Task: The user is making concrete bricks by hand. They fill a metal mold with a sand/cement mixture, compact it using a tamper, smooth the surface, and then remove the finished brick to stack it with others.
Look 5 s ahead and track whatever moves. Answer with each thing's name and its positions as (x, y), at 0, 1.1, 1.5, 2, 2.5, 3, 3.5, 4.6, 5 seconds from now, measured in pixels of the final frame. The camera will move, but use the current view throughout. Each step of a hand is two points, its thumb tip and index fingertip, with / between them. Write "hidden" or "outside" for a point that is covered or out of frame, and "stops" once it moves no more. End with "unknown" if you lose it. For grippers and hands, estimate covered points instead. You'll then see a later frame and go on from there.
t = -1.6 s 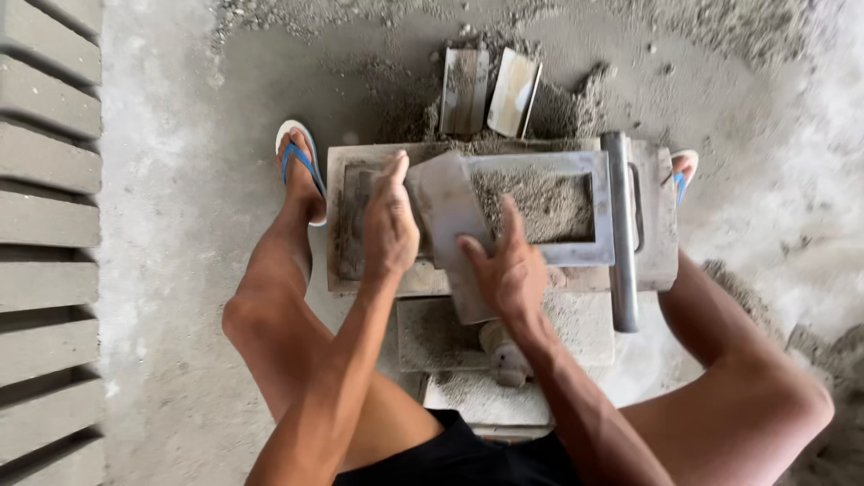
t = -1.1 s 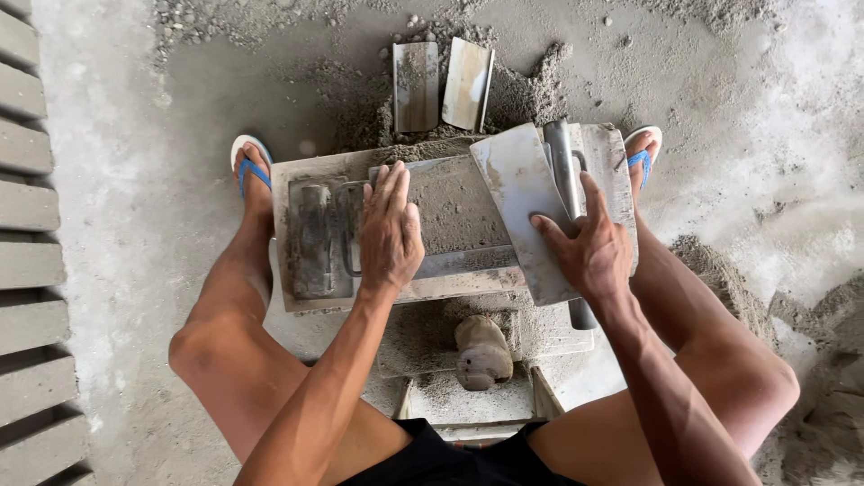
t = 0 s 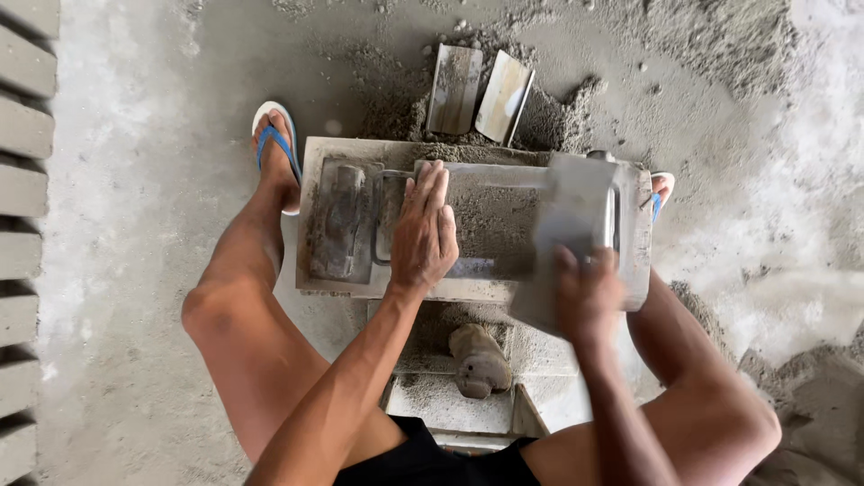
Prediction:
thin flat metal smoothing sheet: (567, 240) (846, 311) (843, 431) (800, 428) stops
steel pipe tamper: (606, 223) (606, 223) (606, 223) (606, 223) (606, 223) (606, 223) (614, 258) (716, 205) (610, 237)
metal press lid with handle: (343, 220) (343, 220) (343, 220) (343, 220) (355, 211) (361, 214) (518, 229) (513, 227) (505, 231)
left hand: (448, 215)/(448, 177) (827, 293)/(837, 271) outside (745, 271)/(750, 270) (377, 220)/(342, 218) (391, 222)/(355, 198) (554, 259)/(545, 217) (519, 274)/(509, 199) (491, 287)/(480, 207)
right hand: (563, 259)/(588, 261) outside outside (768, 297)/(764, 307) (472, 243)/(463, 227) (665, 276)/(667, 274) (642, 273)/(623, 276) (711, 235)/(687, 249) (615, 243)/(594, 239)

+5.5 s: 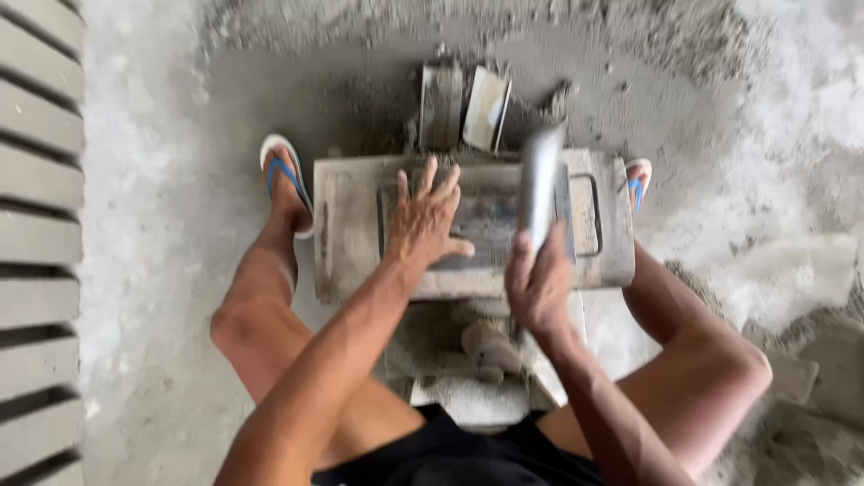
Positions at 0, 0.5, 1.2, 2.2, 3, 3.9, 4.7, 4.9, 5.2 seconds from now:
steel pipe tamper: (532, 232) (519, 257) (527, 240) (585, 249) (603, 223) stops
rectangular metal brick mold with side handles: (486, 219) (486, 219) (486, 219) (486, 219) (491, 223) (517, 366) (516, 384) (496, 340) (484, 333)
metal press lid with handle: (483, 220) (491, 218) (484, 222) (491, 212) (490, 224) (515, 376) (515, 398) stops
left hand: (474, 262)/(457, 197) (474, 262)/(455, 200) (466, 267)/(452, 202) (420, 173)/(403, 157) (397, 182)/(392, 203) (414, 330)/(410, 355) (400, 342)/(410, 362) (416, 329)/(421, 335) (412, 340)/(407, 337)
right hand: (517, 246)/(534, 237) (517, 233)/(507, 261) (517, 253)/(531, 253) (589, 226)/(569, 257) (584, 184)/(575, 185) (625, 320)/(603, 345) (630, 341)/(621, 370) (583, 343)/(595, 332) (574, 331)/(567, 333)

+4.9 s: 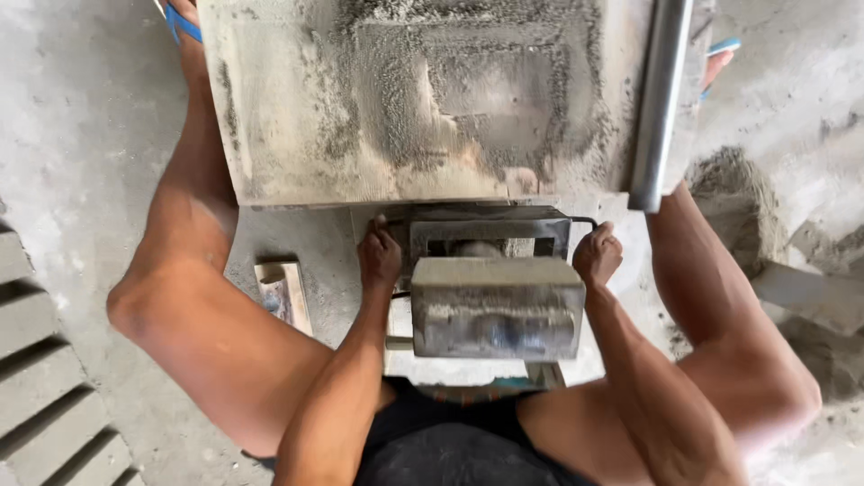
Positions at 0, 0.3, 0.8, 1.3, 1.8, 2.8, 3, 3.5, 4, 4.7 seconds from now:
rectangular metal brick mold with side handles: (486, 243) (471, 234) (471, 234) (471, 234) (471, 234) (471, 234) (471, 234) (471, 234) hidden hidden
metal press lid with handle: (497, 321) (497, 321) (494, 329) (466, 243) (130, 88) (240, 102) (240, 102) (240, 102) hidden hidden
freshly molded concrete brick: (497, 274) (497, 274) (497, 274) (497, 274) (497, 274) (497, 274) (497, 274) (505, 290) hidden hidden
left hand: (381, 233)/(391, 239) (384, 241)/(380, 236) (536, 399)/(523, 331) (484, 311)/(455, 256) (122, 68)/(65, 76) (266, 139)/(229, 127) (350, 245)/(397, 254) (398, 236)/(440, 249) unknown
right hand: (594, 245)/(612, 232) (584, 236)/(576, 237) (590, 397)/(609, 353) (532, 320)/(528, 270) (232, 151)/(207, 114) (669, 245)/(630, 218) (672, 273)/(625, 257) (584, 243)/(555, 249) unknown

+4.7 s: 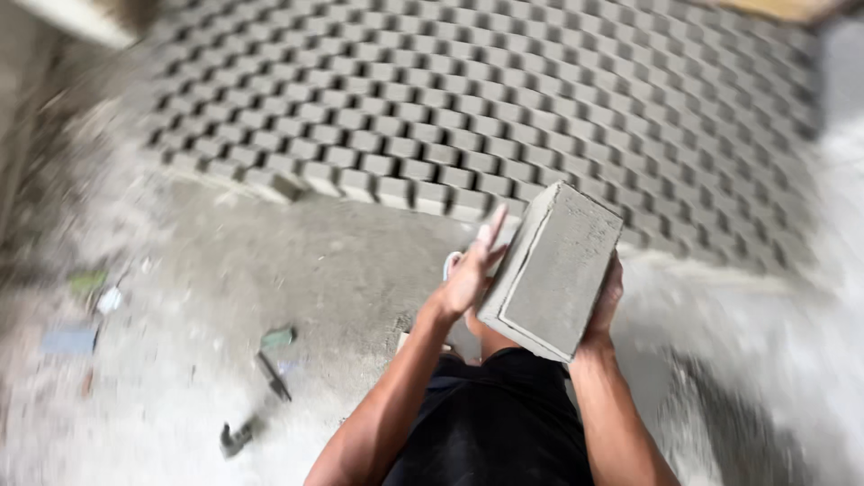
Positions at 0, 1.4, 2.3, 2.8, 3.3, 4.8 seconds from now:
freshly molded concrete brick: (553, 271) outside outside outside outside hidden
black rectangular base plate: hidden hidden hidden outside outside (680, 288)
left hand: (491, 227)/(503, 210) outside outside outside outside (667, 248)/(646, 253)
right hand: (605, 235)/(574, 202) outside (219, 465)/(229, 466) outside outside (733, 318)/(747, 311)

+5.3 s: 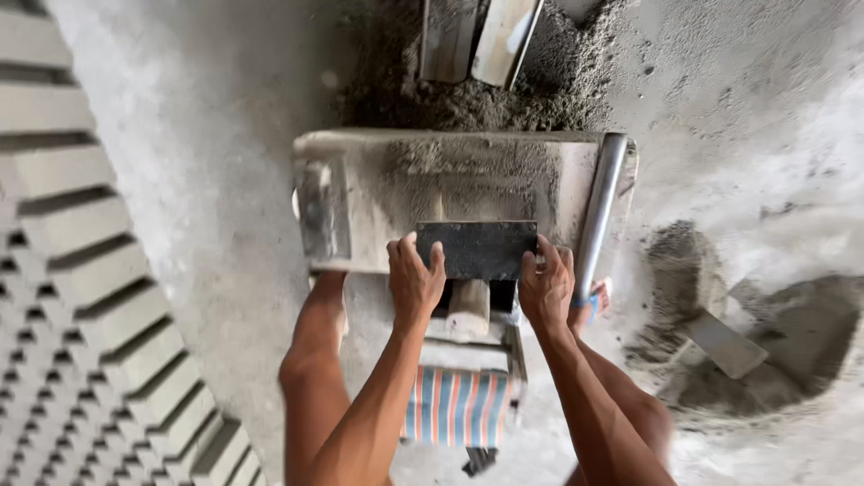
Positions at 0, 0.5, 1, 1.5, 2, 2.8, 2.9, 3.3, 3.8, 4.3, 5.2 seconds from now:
rectangular metal brick mold with side handles: hidden hidden (446, 359) (464, 298) (464, 316) (474, 230) (477, 218) stops
black rectangular base plate: (477, 250) (463, 230) (460, 236) (460, 236) (460, 236) hidden hidden hidden hidden hidden hidden
gray metal scoop plate with rolled edge: (447, 38) (447, 38) (447, 38) (447, 38) (447, 38) (447, 38) (447, 38) (442, 2) (285, 4) outside (398, 69)
pale stained metal scoop plate with rolled edge: (506, 40) (506, 40) (506, 40) (506, 40) (506, 40) (506, 40) (506, 40) (499, 9) outside outside (529, 35)
left hand: (436, 249)/(414, 240) (418, 238)/(409, 223) (388, 287)/(391, 274) (407, 295)/(395, 283) (385, 318)/(385, 317) (346, 209)/(354, 210) (342, 158)/(345, 156) (445, 19)/outside outside (418, 12)/(423, 4) (400, 73)/(397, 69)
right hand: (525, 256)/(534, 239) (508, 247)/(519, 222) (521, 277)/(529, 272) (528, 301)/(538, 286) (535, 326)/(540, 326) (571, 226)/(570, 234) (583, 191)/(591, 180) (490, 25)/(534, 19) outside outside (530, 41)/(536, 61)

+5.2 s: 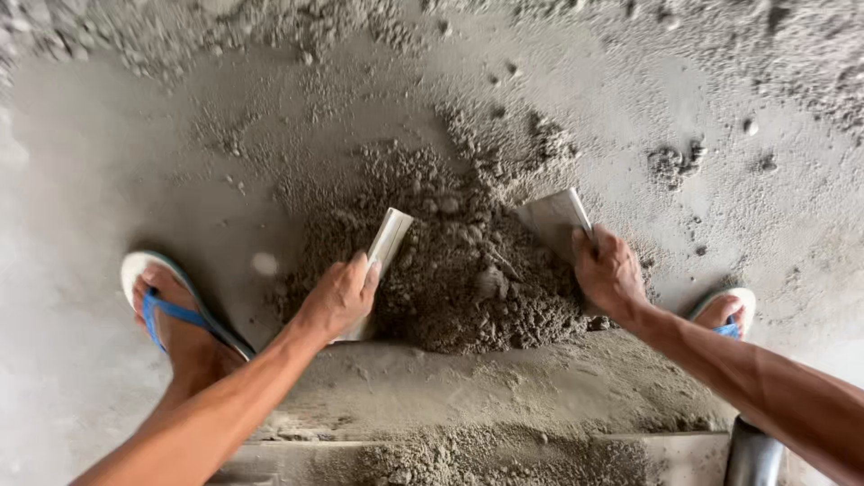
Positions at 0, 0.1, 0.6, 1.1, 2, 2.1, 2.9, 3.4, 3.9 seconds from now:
gray metal scoop plate with rolled edge: (375, 270) (388, 268) (403, 287) outside outside outside outside outside outside
pale stained metal scoop plate with rolled edge: (558, 227) (551, 243) (557, 268) outside outside hidden outside outside outside
left hand: (380, 287)/(374, 274) (393, 281)/(389, 274) (418, 299)/(408, 277) outside outside outside outside outside outside
right hand: (567, 244)/(572, 263) (558, 247)/(560, 272) (556, 276)/(547, 281) outside/(701, 471) outside outside outside outside outside

